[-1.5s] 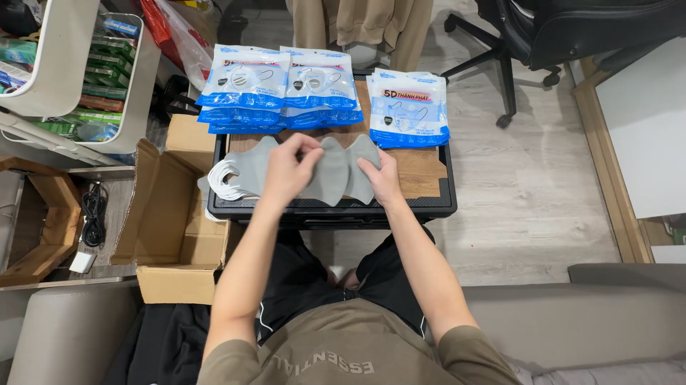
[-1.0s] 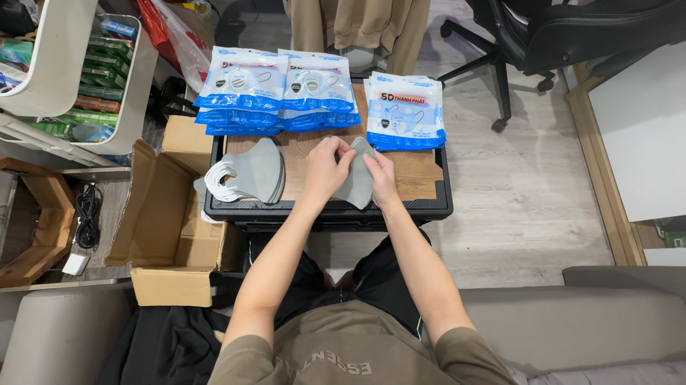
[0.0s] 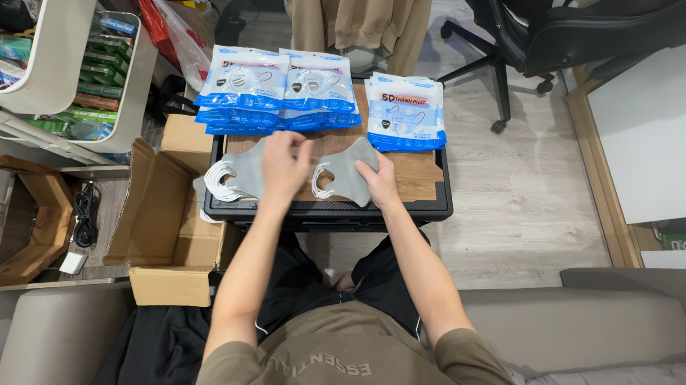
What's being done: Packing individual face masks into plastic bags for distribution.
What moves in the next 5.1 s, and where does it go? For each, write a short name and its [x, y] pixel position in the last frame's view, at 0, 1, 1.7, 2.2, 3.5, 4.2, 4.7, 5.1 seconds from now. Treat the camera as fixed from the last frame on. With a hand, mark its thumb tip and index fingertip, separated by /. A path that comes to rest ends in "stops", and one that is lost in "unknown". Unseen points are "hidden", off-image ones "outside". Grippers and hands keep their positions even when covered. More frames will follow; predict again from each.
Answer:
stack of gray face masks: [348, 172] [348, 172] [356, 171] [363, 173] [349, 171] stops
gray face mask: hidden [262, 169] [317, 171] [355, 172] hidden hidden hidden hidden
gray face mask: hidden hidden hidden [254, 170] [254, 170] [254, 170] [264, 165] [281, 154]
left hand: [310, 142]/[306, 143] [260, 149]/[251, 153] [315, 150]/[312, 145] [353, 154]/[346, 153] [297, 143]/[289, 144] [263, 149]/[252, 149] [254, 148]/[251, 146] [261, 140]/[264, 145]
right hand: [355, 160]/[356, 155] [356, 160]/[357, 154] [356, 162]/[357, 154] [371, 154]/[362, 146] [356, 162]/[356, 156] stops

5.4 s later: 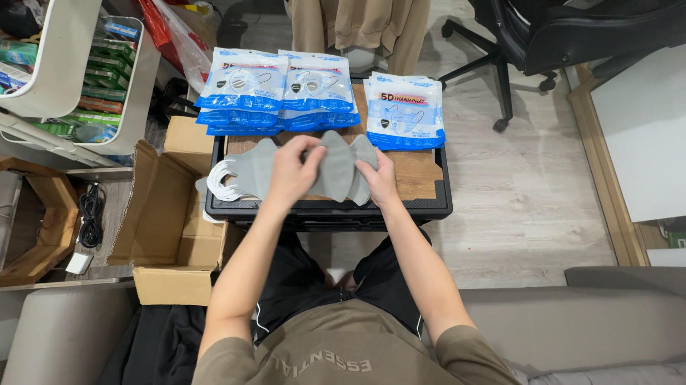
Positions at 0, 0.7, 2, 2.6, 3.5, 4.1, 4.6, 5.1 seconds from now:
stack of gray face masks: [362, 170] [360, 171] [345, 169] [346, 169] [366, 171] [361, 171] [357, 169] [346, 169]
gray face mask: [330, 167] [356, 170] hidden hidden hidden hidden hidden hidden
gray face mask: hidden [258, 169] [258, 169] [263, 167] [347, 169] [359, 168] [356, 168] hidden
left hand: [324, 146]/[323, 146] [355, 150]/[346, 151] [263, 152]/[252, 149] [258, 151]/[252, 155] [342, 149]/[340, 148] [356, 148]/[350, 149] [353, 152]/[343, 146] [272, 135]/[273, 136]
right hand: [356, 161]/[356, 151] [363, 154]/[358, 150] [357, 157]/[355, 150] [356, 156]/[356, 150] [366, 152]/[359, 147] [367, 154]/[360, 148] [356, 156]/[355, 149] [358, 155]/[356, 150]

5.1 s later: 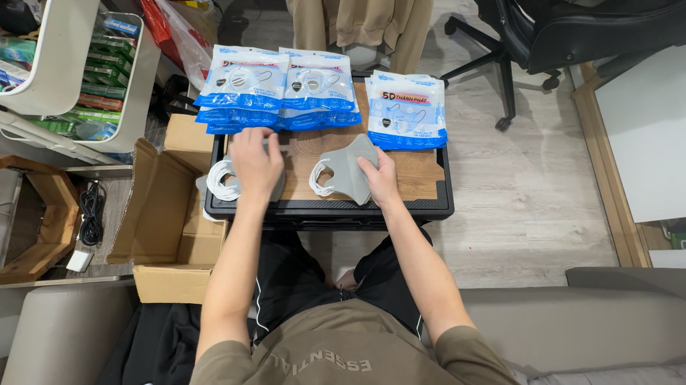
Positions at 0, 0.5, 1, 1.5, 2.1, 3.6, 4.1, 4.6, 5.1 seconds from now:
gray face mask: [259, 169] [259, 169] [265, 166] [265, 165] [295, 159] [357, 169] hidden hidden hidden
left hand: [273, 135]/[273, 136] [261, 147]/[254, 147] [260, 147]/[252, 150] [260, 144]/[254, 146] [284, 143]/[287, 145] [341, 143]/[335, 144] [261, 144]/[255, 141] [263, 150]/[254, 147] [262, 150]/[252, 148]

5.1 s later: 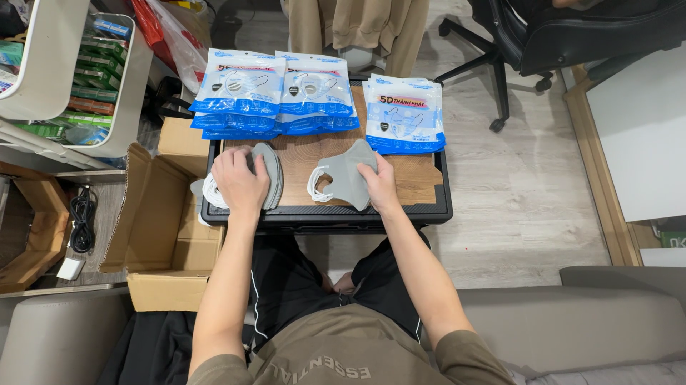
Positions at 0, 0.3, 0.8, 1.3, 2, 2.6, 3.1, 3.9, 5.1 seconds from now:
stack of gray face masks: [347, 174] [347, 175] [347, 176] [367, 176] [362, 176] [350, 175] [345, 175] [345, 176] [367, 178]
gray face mask: [266, 174] [264, 175] [288, 173] [354, 179] [363, 177] hidden hidden hidden hidden
gray face mask: hidden hidden hidden [256, 180] [256, 180] [256, 180] [256, 180] [256, 181] [358, 181]
left hand: [260, 156]/[249, 154] [255, 154]/[250, 160] [275, 152]/[277, 154] [346, 154]/[343, 155] [355, 151]/[350, 155] [326, 148]/[322, 150] [260, 155]/[250, 153] [251, 154]/[249, 156] [352, 154]/[345, 156]

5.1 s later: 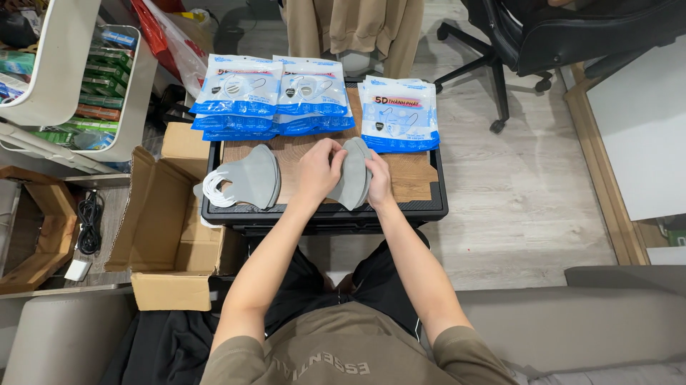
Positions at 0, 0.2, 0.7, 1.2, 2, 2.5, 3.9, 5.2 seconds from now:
stack of gray face masks: [362, 174] [358, 174] [354, 173] [354, 182] [349, 184] [359, 179] [348, 191] hidden
blue and white plastic mask bag: [400, 115] [400, 115] [400, 115] [400, 115] [398, 123] [316, 169] [317, 161] [360, 176]
left hand: [346, 151]/[340, 153] [348, 150]/[341, 153] [352, 149]/[341, 153] [364, 131]/[356, 130] [375, 121]/[381, 123] [270, 169]/[292, 155] [346, 180]/[331, 188] [371, 210]/[376, 204]
right hand: [363, 160]/[355, 155] [368, 156]/[356, 152] [351, 161]/[352, 158] [349, 163]/[349, 151] [350, 163]/[351, 148] [347, 168]/[347, 159] [349, 192]/[352, 178] [358, 183]/[365, 175]

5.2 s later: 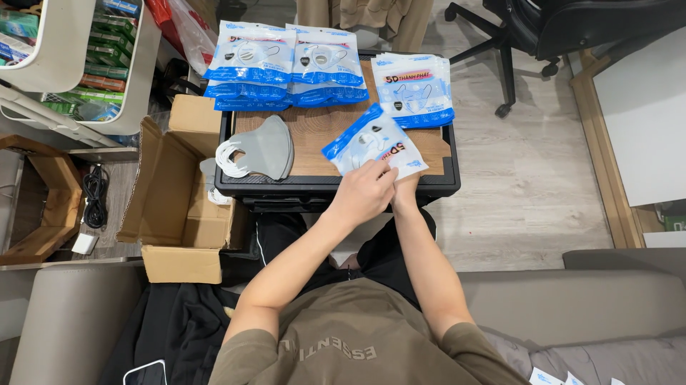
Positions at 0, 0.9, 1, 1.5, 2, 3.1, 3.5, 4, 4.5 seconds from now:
blue and white plastic mask bag: [375, 148] [379, 154] [370, 148] [365, 169] [360, 177] [352, 188] stops
left hand: [387, 180]/[392, 175] [349, 157]/[355, 152] [335, 141]/[337, 136] [340, 134]/[342, 135] [341, 143]/[342, 147] [343, 147]/[343, 149] stops
right hand: [373, 155]/[379, 148] [401, 154]/[393, 146] [407, 152]/[414, 147] [395, 142]/[395, 142] [380, 153]/[385, 150] [370, 162]/[375, 156] [367, 157]/[370, 158] [357, 153]/[361, 156] [351, 154]/[353, 154]

